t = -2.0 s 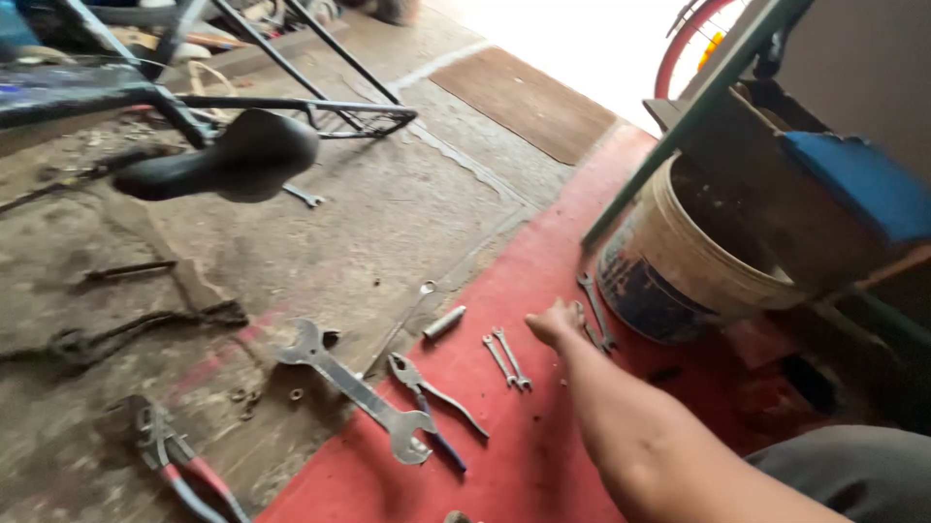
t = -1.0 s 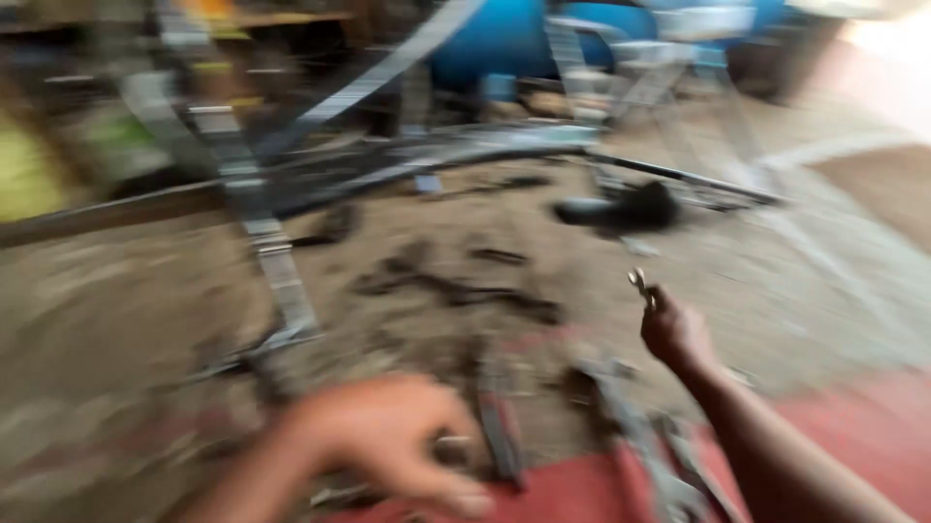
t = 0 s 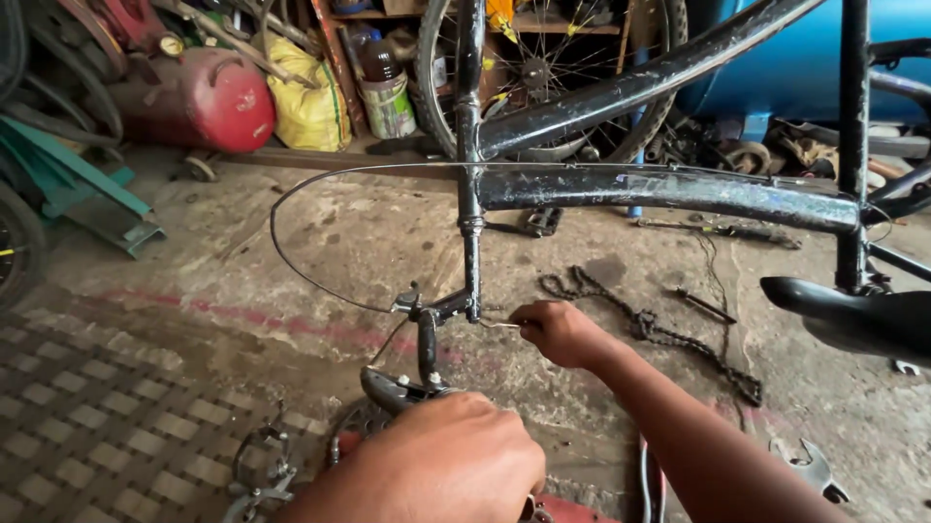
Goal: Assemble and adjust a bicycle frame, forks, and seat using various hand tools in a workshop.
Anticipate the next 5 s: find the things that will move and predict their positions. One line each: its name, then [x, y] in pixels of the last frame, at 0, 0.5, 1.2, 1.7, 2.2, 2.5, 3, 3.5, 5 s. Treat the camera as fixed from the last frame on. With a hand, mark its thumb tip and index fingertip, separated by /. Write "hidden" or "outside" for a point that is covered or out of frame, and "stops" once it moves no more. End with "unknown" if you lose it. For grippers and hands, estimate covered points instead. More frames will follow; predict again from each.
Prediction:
black bicycle frame with handlebar: [575, 185] [575, 189] [583, 190] [587, 194] [587, 181] [584, 199] [568, 186] [570, 182] [545, 172]
left hand: [495, 520]/[473, 508] outside [585, 517]/outside [580, 521]/[548, 506] [576, 522]/[536, 505] outside [515, 518]/[481, 505] [484, 513]/[451, 512] [405, 413]/[417, 413]
right hand: [524, 332]/[513, 319] [518, 331]/[504, 324] [502, 326]/[521, 338] [513, 324]/[531, 338] [521, 336]/[531, 340] [525, 339]/[527, 337] [520, 322]/[514, 321] [509, 326]/[510, 330] [528, 314]/[520, 307]

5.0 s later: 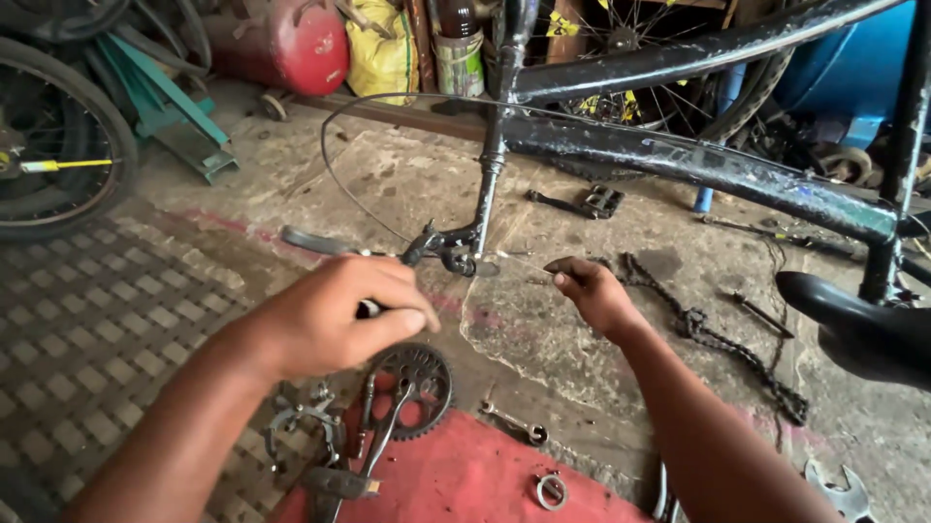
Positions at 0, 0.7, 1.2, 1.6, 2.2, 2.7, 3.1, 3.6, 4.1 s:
small silver combination wrench: [545, 282] [515, 272] [509, 265] [513, 263] [520, 261] [513, 265] [502, 262] [501, 250] [448, 253]
black bicycle frame with handlebar: [596, 145] [569, 130] [563, 122] [562, 128] [568, 135] [575, 123] [571, 124] [556, 120] [554, 118]
left hand: [419, 327]/[430, 332] [429, 309]/[436, 308] [428, 310]/[429, 313] [428, 305]/[426, 310] [418, 302]/[424, 308] [426, 300]/[423, 308] [423, 301]/[417, 311] [430, 290]/[418, 298] [420, 277]/[429, 280]
right hand: [554, 280]/[548, 273] [539, 282]/[532, 273] [521, 278]/[522, 273] [529, 276]/[525, 274] [543, 274]/[541, 264] [530, 276]/[531, 275] [514, 270]/[510, 269] [513, 257]/[527, 250] [402, 288]/[400, 275]

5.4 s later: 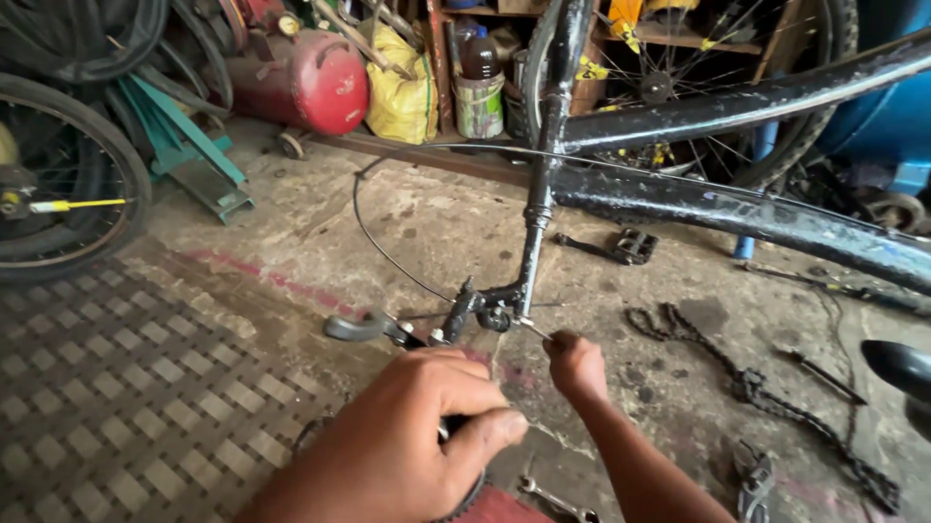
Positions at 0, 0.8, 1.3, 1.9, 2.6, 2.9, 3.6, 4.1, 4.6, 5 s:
small silver combination wrench: [541, 333] [589, 351] [584, 339] [557, 378] [525, 351] [536, 337] [529, 327] [559, 330] [475, 362] [547, 351]
black bicycle frame with handlebar: [644, 196] [712, 239] [715, 237] [710, 237] [679, 213] [674, 219] [660, 213] [679, 224] [676, 234] [652, 215]
left hand: [518, 433]/[499, 432] [519, 421]/[502, 430] [526, 436]/[510, 448] [470, 382]/[525, 368] [442, 398]/[490, 409] [441, 389]/[484, 411] [444, 386]/[492, 408] [428, 393]/[482, 411] [416, 381]/[469, 405] [418, 376]/[466, 404]
right hand: [548, 341]/[550, 338] [628, 365]/[613, 361] [623, 359]/[609, 356] [550, 358]/[542, 377] [527, 363]/[522, 357] [538, 346]/[538, 342] [527, 333]/[521, 323] [578, 340]/[583, 331] [414, 423]/[417, 409] [505, 368]/[516, 365]

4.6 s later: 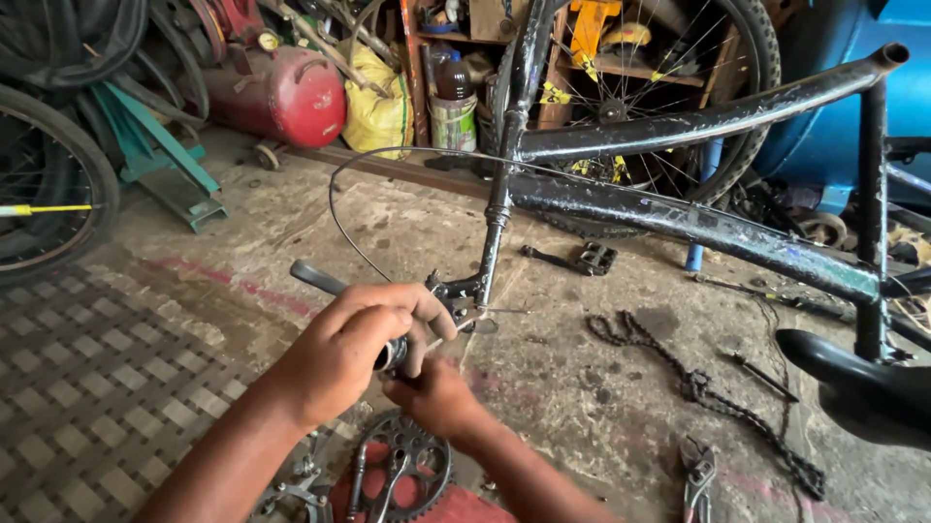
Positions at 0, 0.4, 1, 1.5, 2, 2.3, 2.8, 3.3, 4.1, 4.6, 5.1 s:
small silver combination wrench: [448, 336] [512, 332] [532, 314] [512, 316] [484, 344] [441, 369] [488, 370] [502, 317] [498, 363] [502, 362] [492, 370]
black bicycle frame with handlebar: [598, 203] [580, 188] [586, 199] [580, 192] [594, 199] [597, 196] [588, 195] stops
right hand: [393, 388]/[396, 378] [475, 347]/[485, 346] [574, 303]/[562, 307] [547, 321]/[540, 318] [474, 325]/[474, 319] [429, 367]/[424, 373] [483, 309]/[476, 320] [475, 304]/[483, 314] [473, 311]/[475, 320] [473, 310]/[477, 320] [478, 306]/[472, 315]

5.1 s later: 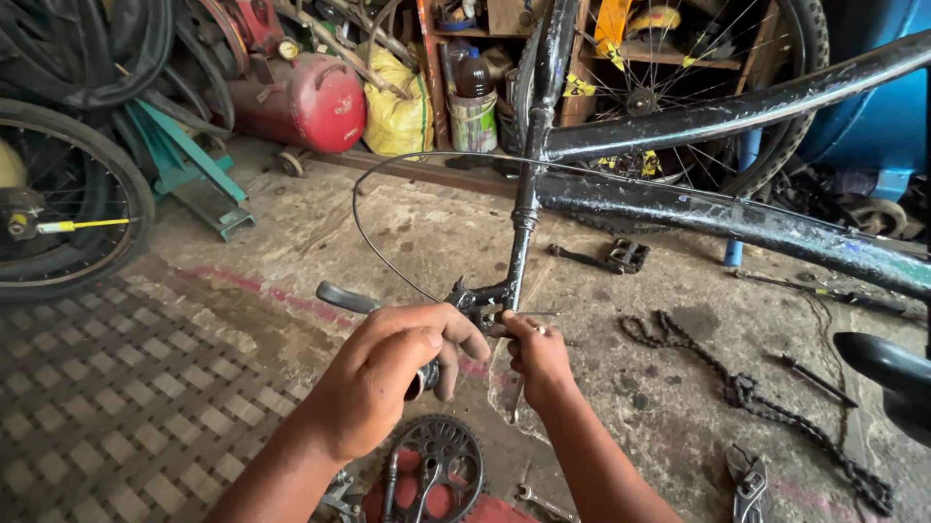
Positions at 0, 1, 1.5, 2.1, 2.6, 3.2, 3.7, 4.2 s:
small silver combination wrench: [522, 384] [537, 369] [529, 385] [529, 384] [523, 385] [517, 387] [532, 387] [521, 333]
right hand: [506, 316]/[500, 325] [502, 322]/[503, 327] [501, 320]/[509, 329] [500, 319]/[513, 324] [502, 322]/[506, 331] [507, 320]/[496, 331] [502, 319]/[496, 326] [491, 333]/[514, 332]

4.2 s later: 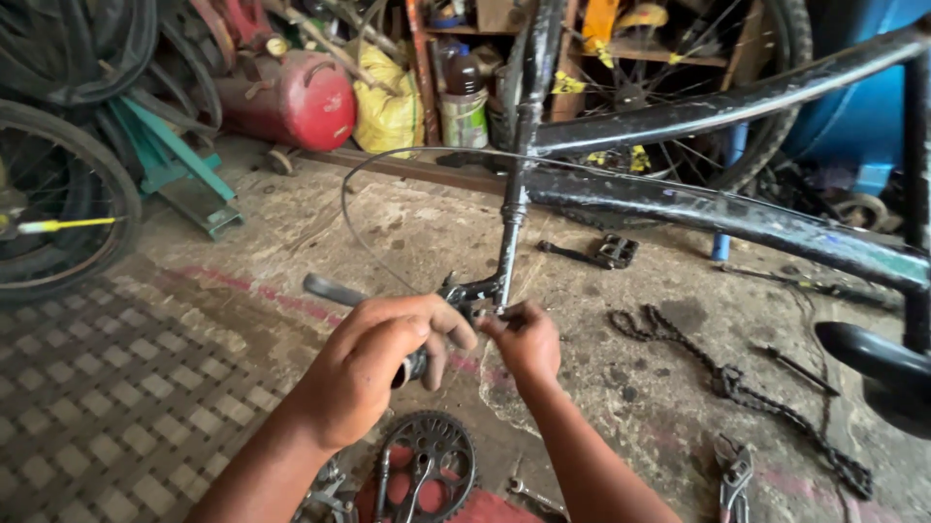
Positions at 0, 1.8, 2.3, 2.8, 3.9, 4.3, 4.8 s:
small silver combination wrench: [514, 324] [558, 444] stops
black bicycle frame with handlebar: [618, 196] hidden hidden hidden [626, 219] [648, 220] [626, 225]
metal claw hammer: hidden outside outside outside [568, 414] [562, 392] [556, 472]
right hand: [485, 324]/[507, 323] outside [770, 521]/outside outside [568, 387]/[563, 376] [546, 367]/[540, 351] [537, 455]/[542, 442]

